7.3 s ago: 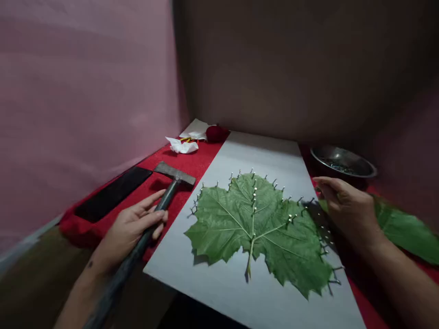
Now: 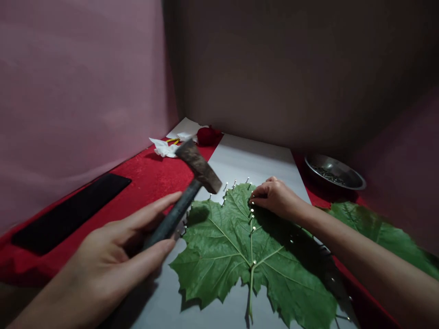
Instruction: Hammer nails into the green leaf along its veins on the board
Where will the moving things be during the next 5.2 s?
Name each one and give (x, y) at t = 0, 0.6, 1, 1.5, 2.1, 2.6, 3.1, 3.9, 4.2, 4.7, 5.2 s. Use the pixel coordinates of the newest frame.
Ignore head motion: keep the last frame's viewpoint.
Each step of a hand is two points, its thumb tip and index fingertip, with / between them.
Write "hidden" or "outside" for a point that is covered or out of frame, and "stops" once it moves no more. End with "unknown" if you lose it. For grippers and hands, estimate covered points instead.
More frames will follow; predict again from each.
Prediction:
hammer with dark handle: hidden (221, 233) (225, 229) (192, 227) (151, 226) (146, 221) (151, 227) (149, 233) stops
small steel nail: (251, 200) (254, 196) (253, 197) (251, 199) (276, 201) (265, 192) (254, 195) stops
right hand: (254, 199)/(250, 202) (254, 200)/(249, 203) (254, 199)/(253, 204) (257, 200)/(253, 207) (287, 209)/(284, 197) (268, 197)/(265, 194) (257, 195)/(256, 192) (252, 199)/(256, 198) stops

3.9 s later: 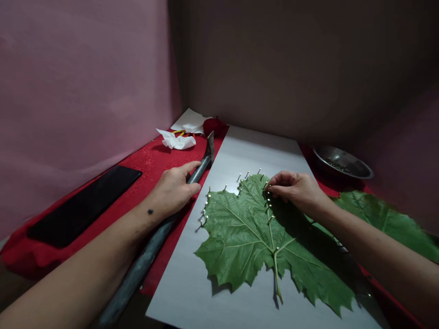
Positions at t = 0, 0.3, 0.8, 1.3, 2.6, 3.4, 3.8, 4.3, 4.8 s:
hammer with dark handle: (169, 224) (168, 224) (167, 225) (168, 225) (181, 205) (242, 214) (244, 214) (247, 217) (246, 220)
left hand: (198, 186)/(204, 166) (199, 185)/(204, 165) (198, 185)/(206, 165) (198, 185)/(206, 165) (217, 177)/(213, 150) (269, 208)/(271, 175) (274, 208)/(272, 178) (275, 213)/(275, 183) (271, 211)/(270, 181)

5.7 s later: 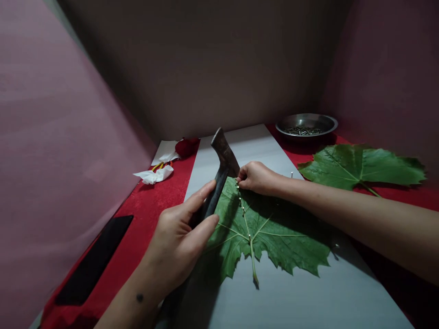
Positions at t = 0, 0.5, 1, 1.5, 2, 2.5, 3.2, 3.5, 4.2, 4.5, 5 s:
hammer with dark handle: (198, 228) (188, 233) (196, 233) (204, 230) (205, 230) (206, 230) (187, 229) (156, 232) (156, 241) (163, 245) (166, 240)
left hand: (221, 215)/(218, 184) (212, 217)/(207, 186) (220, 215)/(215, 187) (228, 214)/(224, 186) (232, 211)/(227, 183) (231, 214)/(223, 184) (214, 208)/(205, 176) (184, 199)/(175, 174) (175, 205)/(169, 188) stops
right hand: (243, 187)/(239, 188) (249, 186)/(243, 190) (261, 198)/(237, 190) (262, 197)/(237, 189) (260, 197)/(237, 191) (259, 198)/(238, 193) (259, 197)/(239, 195) (268, 180)/(250, 181) (283, 161)/(272, 163) (279, 166)/(270, 166) (305, 126)/(303, 128)

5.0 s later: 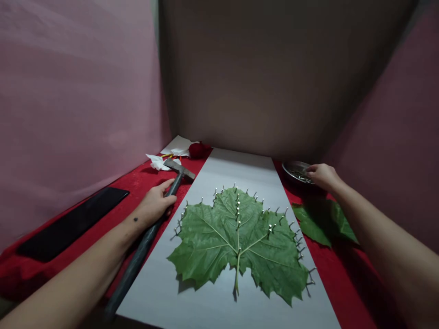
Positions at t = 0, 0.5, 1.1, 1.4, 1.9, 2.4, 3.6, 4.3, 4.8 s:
small steel nail: hidden hidden (306, 162) (286, 172) (278, 187) (279, 191) (275, 194) stops
right hand: (307, 173)/(305, 174) (299, 170)/(303, 175) (306, 159)/(305, 164) (290, 175)/(288, 172) (280, 189)/(276, 187) (278, 193)/(275, 192) (275, 196)/(272, 196) (275, 196)/(270, 194) (277, 195)/(271, 188)

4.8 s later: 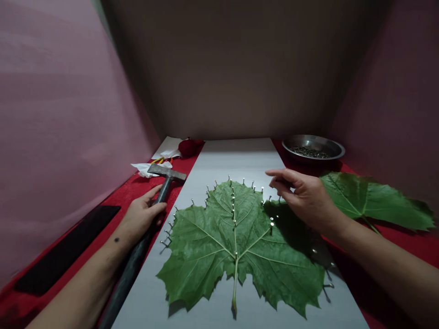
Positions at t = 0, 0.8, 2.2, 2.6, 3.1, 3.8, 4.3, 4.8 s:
hammer with dark handle: (146, 236) (143, 245) (143, 248) (142, 246) (137, 242) (193, 225) (198, 227) (194, 224)
small steel nail: (272, 180) (246, 181) hidden hidden hidden hidden hidden hidden
left hand: (171, 203)/(164, 185) (168, 205)/(165, 184) (169, 205)/(166, 184) (169, 205)/(165, 184) (168, 202)/(164, 188) (220, 216)/(222, 181) (223, 217)/(225, 185) (222, 215)/(221, 182)
right hand: (274, 183)/(265, 175) (246, 183)/(248, 182) (243, 188)/(234, 184) (243, 189)/(232, 179) (245, 188)/(227, 168) (239, 188)/(224, 167) (240, 189)/(225, 171) (242, 188)/(223, 167)

